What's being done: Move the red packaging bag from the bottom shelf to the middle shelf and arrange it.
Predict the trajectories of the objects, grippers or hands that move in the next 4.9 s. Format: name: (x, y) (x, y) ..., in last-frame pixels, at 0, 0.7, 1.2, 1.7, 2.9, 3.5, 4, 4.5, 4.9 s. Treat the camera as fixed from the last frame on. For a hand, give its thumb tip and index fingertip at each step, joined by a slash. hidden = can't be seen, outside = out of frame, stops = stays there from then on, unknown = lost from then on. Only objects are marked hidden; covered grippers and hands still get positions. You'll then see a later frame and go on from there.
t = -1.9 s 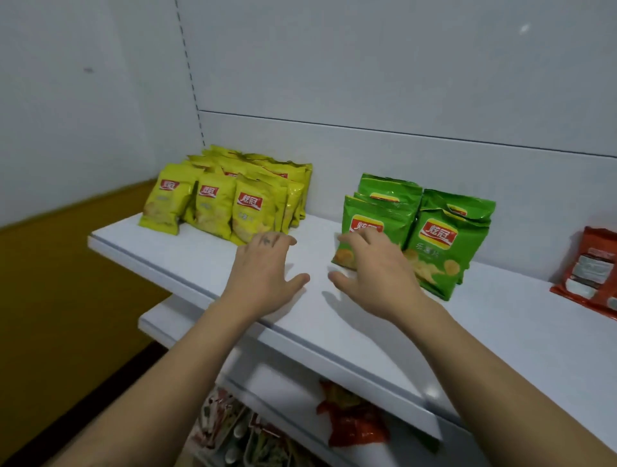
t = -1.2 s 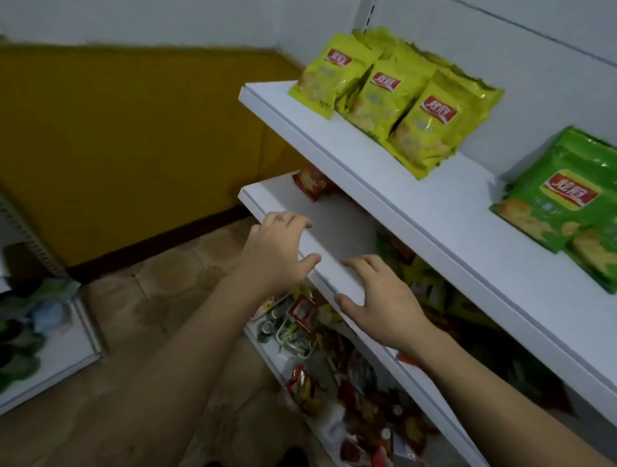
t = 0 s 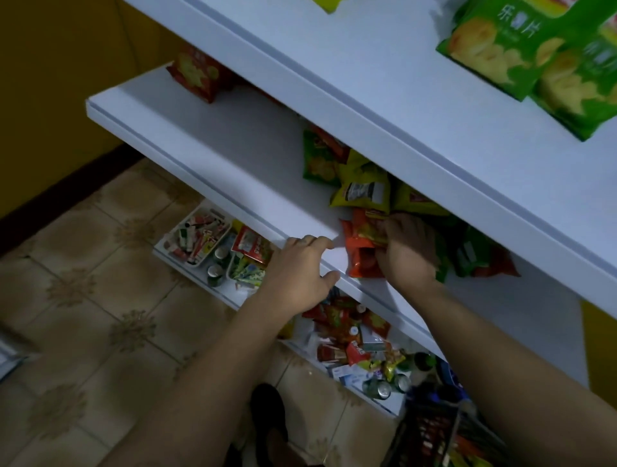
red chip bag: (372, 228) (367, 264) (316, 243) (296, 238) (208, 134) (260, 76) (251, 75) (255, 86) (255, 86)
left hand: (339, 268)/(333, 238) (342, 257)/(336, 248) (321, 249)/(299, 233) (285, 241)/(272, 217) (179, 153)/(168, 141) (191, 129)/(186, 107) (196, 137)/(196, 116) (258, 195)/(264, 173) (326, 269)/(336, 237)
right hand: (388, 264)/(391, 239) (386, 293)/(393, 274) (344, 290)/(345, 257) (337, 285)/(340, 238) (226, 124)/(228, 128) (274, 77)/(280, 74) (250, 66)/(281, 47) (296, 196)/(306, 175) (371, 278)/(385, 254)

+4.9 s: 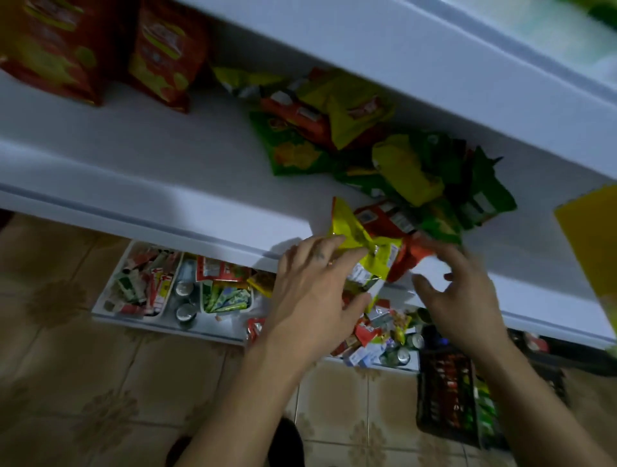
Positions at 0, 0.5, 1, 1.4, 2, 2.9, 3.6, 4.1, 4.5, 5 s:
red chip bag: (395, 236) (377, 234) (442, 310) (402, 339) (125, 230) (151, 53) (153, 83) stops
yellow chip bag: (405, 168) (405, 168) (405, 168) (405, 168) (405, 168) (405, 168) (405, 168) (405, 168) (405, 168) (430, 198)
left hand: (372, 291)/(365, 244) (345, 241)/(328, 215) (381, 235)/(358, 218) (414, 371)/(384, 315) (80, 262)/(57, 242) (70, 159)/(55, 128) (150, 185)/(128, 141) (331, 244)/(310, 201) (389, 237)/(367, 194) (394, 194)/(366, 187)
right hand: (414, 275)/(419, 242) (394, 271)/(398, 247) (503, 273)/(489, 268) (426, 268)/(433, 284) (128, 223)/(144, 218) (163, 59)/(179, 42) (239, 153)/(261, 86) (374, 244)/(389, 198) (416, 226)/(440, 183) (461, 224)/(459, 192)

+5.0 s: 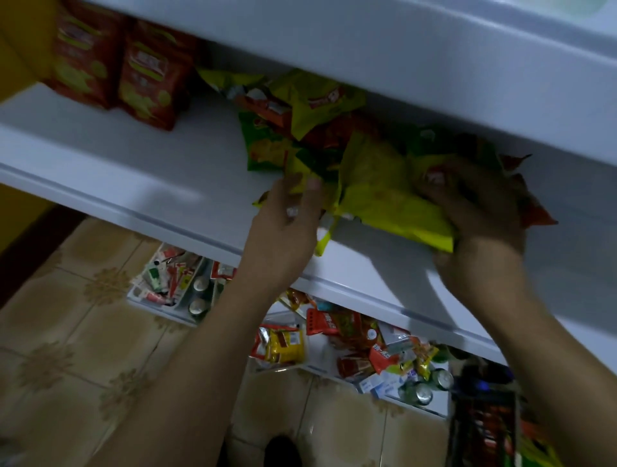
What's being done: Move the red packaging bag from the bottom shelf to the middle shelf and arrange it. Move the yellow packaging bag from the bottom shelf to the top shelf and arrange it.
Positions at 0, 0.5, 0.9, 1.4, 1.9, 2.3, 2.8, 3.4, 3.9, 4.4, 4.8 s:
yellow chip bag: (393, 193) (265, 266) outside hidden outside outside outside outside stops
left hand: (319, 178)/(311, 176) (182, 249)/(201, 257) outside unknown
right hand: (424, 223)/(421, 183) (338, 277)/(296, 239) unknown

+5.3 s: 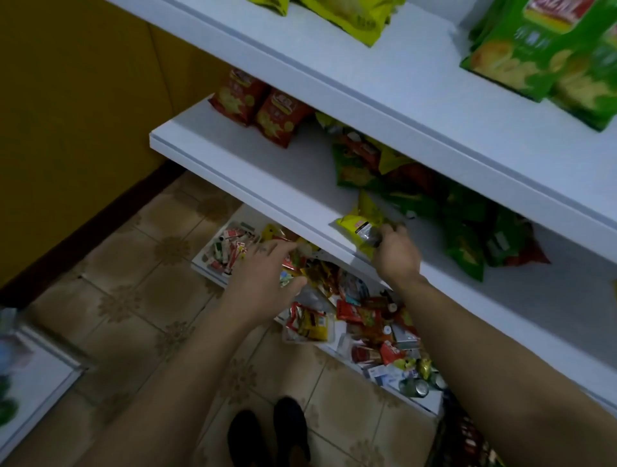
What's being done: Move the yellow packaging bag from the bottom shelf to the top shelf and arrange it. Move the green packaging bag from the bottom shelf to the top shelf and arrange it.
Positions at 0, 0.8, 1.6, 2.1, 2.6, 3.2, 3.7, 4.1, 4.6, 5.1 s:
yellow chip bag: (364, 226) (324, 321) (321, 325) (305, 321) (282, 293) (240, 75) outside outside outside outside
left hand: (306, 275)/(297, 242) (295, 327)/(284, 305) (312, 330)/(303, 312) (305, 331)/(289, 306) (282, 310)/(260, 288) (232, 106)/(219, 83) (322, 8)/outside outside outside (270, 18)/outside
right hand: (384, 249)/(379, 237) (332, 328)/(335, 297) (331, 319)/(319, 304) (313, 317)/(315, 318) (267, 262)/(279, 251) (281, 102)/(289, 95) outside outside outside (320, 26)/outside

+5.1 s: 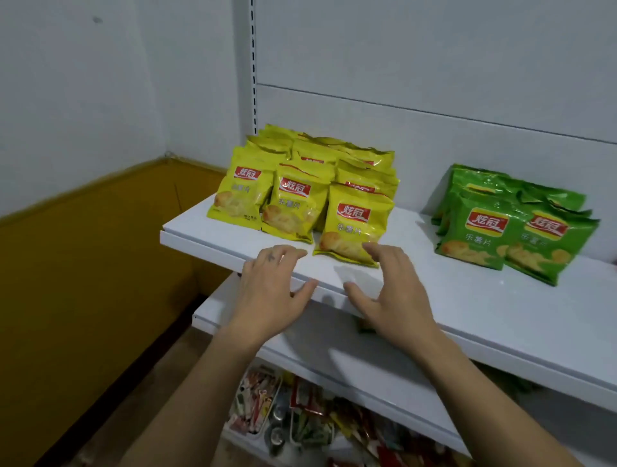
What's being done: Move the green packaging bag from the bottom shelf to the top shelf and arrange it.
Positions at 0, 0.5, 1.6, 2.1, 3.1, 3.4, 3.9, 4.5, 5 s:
green chip bag: (497, 392) (497, 392) (491, 382) (460, 410) (485, 378) (568, 317) (565, 254) (557, 248) (557, 248)
left hand: (314, 279)/(304, 256) (333, 395)/(318, 370) (460, 452)/(444, 420) (446, 462)/(428, 431) (481, 367)/(471, 345) (565, 303)/(556, 269) (511, 258)/(500, 239) (516, 276)/(507, 238) (464, 351)/(437, 310)
right hand: (349, 283)/(364, 248) (373, 409)/(374, 372) (484, 412)/(501, 382) (475, 443)/(470, 434) (511, 404)/(507, 370) (595, 335)/(612, 331) (578, 266)/(591, 266) (595, 272)/(614, 248) (496, 358)/(503, 308)

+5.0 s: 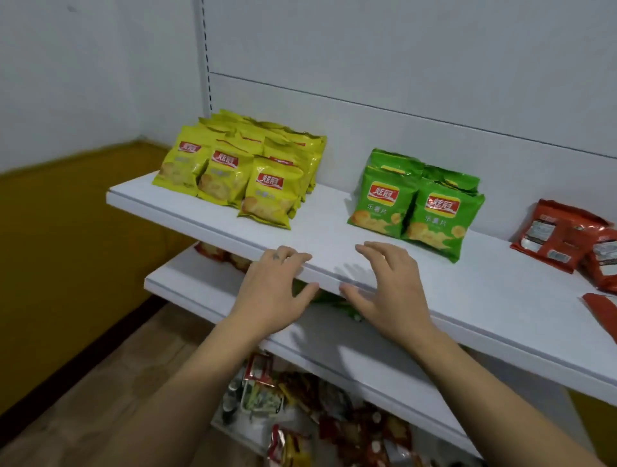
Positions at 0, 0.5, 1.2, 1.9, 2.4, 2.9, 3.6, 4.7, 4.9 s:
green chip bag: (408, 343) (408, 343) (437, 336) (391, 394) (409, 372) (447, 306) (358, 134) (339, 154) (340, 158)
left hand: (319, 279)/(311, 252) (297, 362)/(290, 333) (372, 388)/(368, 361) (381, 402)/(379, 370) (365, 316)/(368, 331) (424, 253)/(411, 257) (350, 119)/(348, 102) (337, 127)/(343, 114) (335, 134)/(341, 121)
right hand: (344, 285)/(359, 250) (345, 375)/(364, 346) (429, 352)/(438, 341) (401, 409)/(399, 389) (427, 355)/(423, 351) (444, 265)/(433, 222) (371, 116)/(374, 109) (353, 135)/(356, 132) (355, 139)/(355, 136)

